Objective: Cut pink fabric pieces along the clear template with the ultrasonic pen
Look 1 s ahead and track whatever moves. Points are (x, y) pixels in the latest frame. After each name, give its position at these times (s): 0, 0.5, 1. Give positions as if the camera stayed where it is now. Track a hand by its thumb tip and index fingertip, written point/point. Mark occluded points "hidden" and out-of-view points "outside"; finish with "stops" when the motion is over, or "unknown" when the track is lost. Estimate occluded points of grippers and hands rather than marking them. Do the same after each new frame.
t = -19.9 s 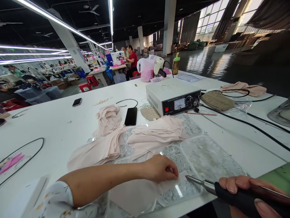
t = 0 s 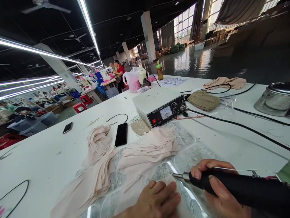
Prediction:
pale pink fabric piece: (165, 203) (163, 205) (166, 210)
left hand: outside/(177, 195) outside/(179, 200) outside/(181, 202)

